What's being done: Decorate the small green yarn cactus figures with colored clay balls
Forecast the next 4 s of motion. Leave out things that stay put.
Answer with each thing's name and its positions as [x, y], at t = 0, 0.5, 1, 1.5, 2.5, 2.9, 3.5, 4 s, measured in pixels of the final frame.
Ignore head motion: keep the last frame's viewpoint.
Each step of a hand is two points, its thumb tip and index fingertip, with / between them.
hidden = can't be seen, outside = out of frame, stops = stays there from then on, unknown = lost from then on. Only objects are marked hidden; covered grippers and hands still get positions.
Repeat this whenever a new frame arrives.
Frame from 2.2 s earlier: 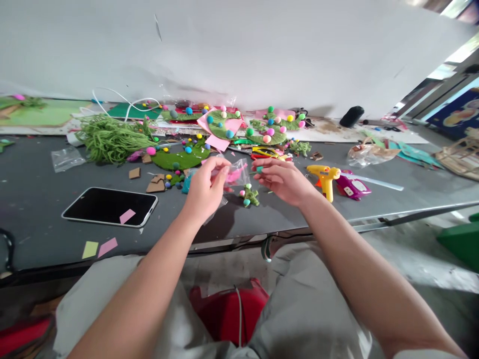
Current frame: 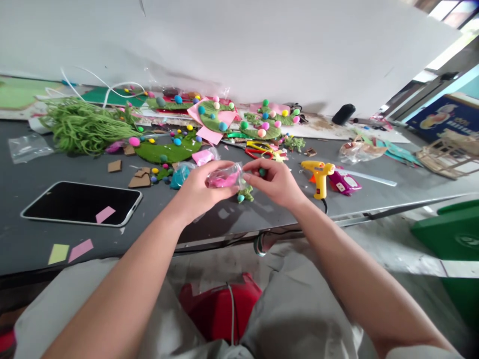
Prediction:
small teal clay ball: [262, 173] [262, 183] [261, 184] hidden hidden hidden hidden hidden
clear bag of pink clay: [224, 178] [232, 184] [236, 188] [233, 190] [233, 193] [230, 191] [220, 182] [220, 182]
left hand: [241, 187]/[236, 165] [237, 192]/[236, 176] [246, 197]/[242, 175] [248, 197]/[241, 180] [239, 199]/[240, 179] [240, 197]/[238, 176] [222, 189]/[225, 171] [238, 183]/[240, 169]
right hand: [243, 176]/[242, 173] [241, 187]/[245, 190] [247, 187]/[244, 193] [250, 188]/[243, 185] [243, 193]/[240, 193] [239, 195]/[234, 191] [260, 162]/[266, 171] [245, 174]/[245, 175]

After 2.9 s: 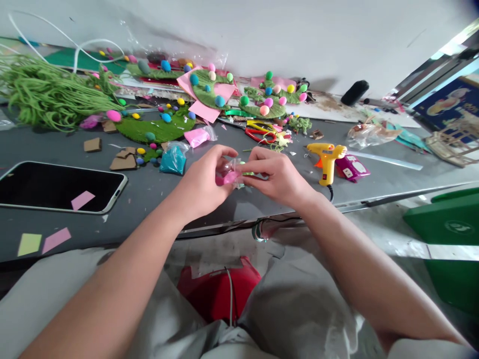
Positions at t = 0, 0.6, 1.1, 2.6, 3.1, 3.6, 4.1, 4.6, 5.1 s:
clear bag of pink clay: [228, 175] [216, 164] [216, 164] hidden hidden hidden hidden hidden hidden
left hand: [239, 181]/[237, 157] [219, 173]/[222, 152] [237, 164]/[239, 149] [249, 166]/[236, 156] [245, 159]/[235, 155] [246, 162]/[233, 159] [239, 158]/[236, 148] [251, 176]/[237, 154] [252, 172]/[237, 150]
right hand: [238, 179]/[232, 175] [263, 140]/[270, 151] [246, 154]/[245, 155] [241, 154]/[239, 159] [238, 169]/[234, 167] [230, 178]/[232, 171] [244, 157]/[240, 144] [248, 146]/[251, 152] [233, 161]/[236, 164]

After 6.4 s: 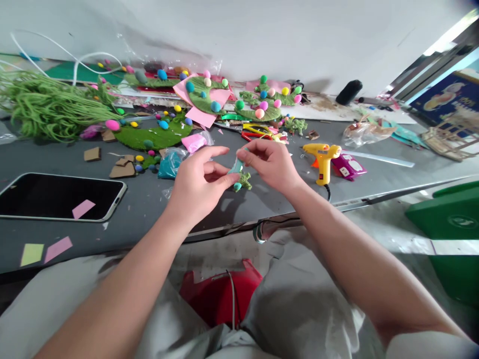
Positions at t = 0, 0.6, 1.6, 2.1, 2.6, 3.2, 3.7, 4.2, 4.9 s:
small teal clay ball: [237, 167] [237, 164] [232, 167] [233, 167] [237, 164] [235, 166] [232, 166] [243, 170] [250, 181]
left hand: [243, 174]/[231, 153] [243, 171]/[230, 151] [245, 176]/[231, 152] [245, 178]/[232, 148] [247, 182]/[233, 150] [239, 180]/[228, 150] [240, 176]/[228, 153] [247, 179]/[235, 156] [249, 180]/[239, 169]
right hand: [234, 153]/[240, 159] [237, 149]/[243, 156] [226, 168]/[232, 171] [227, 173]/[229, 169] [239, 154]/[237, 151] [240, 151]/[245, 153] [225, 166]/[233, 168] [237, 176]/[233, 167] [250, 183]/[247, 183]

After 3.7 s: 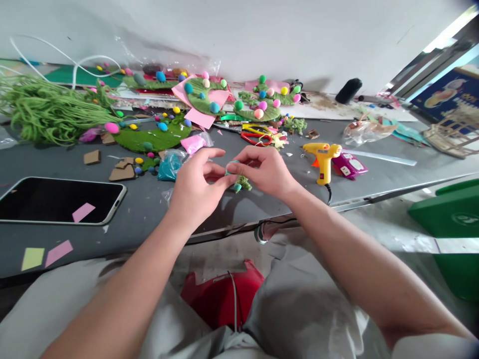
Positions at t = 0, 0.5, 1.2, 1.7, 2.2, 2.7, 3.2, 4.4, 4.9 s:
small teal clay ball: [231, 167] [242, 171] [250, 182] [251, 181] [249, 181] [252, 184] [248, 178] [250, 187] [247, 185]
left hand: [240, 177]/[227, 154] [246, 180]/[234, 157] [248, 181]/[238, 170] [243, 168]/[247, 166] [245, 176]/[237, 167] [253, 182]/[242, 167] [240, 166]/[242, 170] [248, 180]/[240, 171] [254, 183]/[245, 170]
right hand: [224, 167]/[232, 169] [236, 177]/[232, 167] [249, 184]/[246, 184] [250, 186]/[243, 174] [258, 180]/[256, 180] [246, 188]/[238, 187] [257, 179]/[254, 168] [248, 194]/[247, 192] [247, 192]/[239, 183]

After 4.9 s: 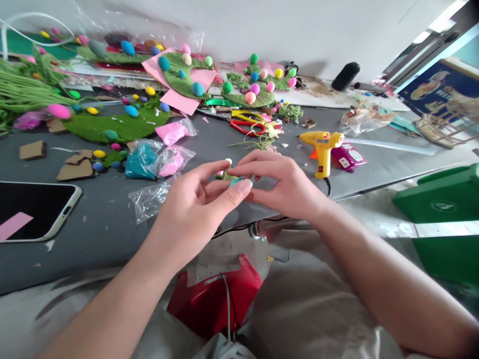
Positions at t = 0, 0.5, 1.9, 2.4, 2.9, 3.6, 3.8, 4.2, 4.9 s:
small teal clay ball: [237, 183] [237, 173] [233, 182] [244, 167] [260, 168] hidden hidden hidden hidden
left hand: [246, 181]/[234, 164] [224, 163]/[226, 164] [215, 148]/[231, 157] [204, 147]/[226, 159] [218, 169]/[226, 172] [216, 146]/[226, 156] [202, 140]/[212, 148] [187, 139]/[199, 146] [191, 161]/[202, 164]
right hand: [237, 192]/[227, 180] [252, 175]/[249, 164] [229, 189]/[221, 174] [237, 160]/[233, 154] [252, 124]/[260, 166] [221, 124]/[223, 126] [208, 75]/[200, 89] [204, 111]/[202, 113] [210, 129]/[213, 141]

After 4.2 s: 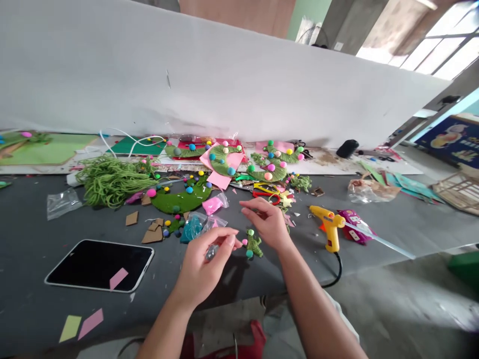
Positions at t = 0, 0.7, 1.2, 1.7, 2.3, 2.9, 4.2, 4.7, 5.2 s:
small teal clay ball: hidden hidden [251, 219] [250, 214] [234, 219] [228, 217] [228, 220] [228, 220] hidden
clear bag of orange clay: hidden hidden hidden hidden hidden hidden hidden [184, 130] [217, 236]
left hand: [235, 237]/[239, 236] [233, 247]/[238, 245] [227, 245]/[232, 245] [220, 243]/[225, 244] [209, 238]/[215, 235] [161, 228]/[165, 225] unknown
right hand: [242, 209]/[239, 204] [243, 215]/[243, 219] [242, 221]/[244, 219] [248, 215]/[245, 211] [227, 221]/[232, 219] [231, 216]/[226, 210] unknown

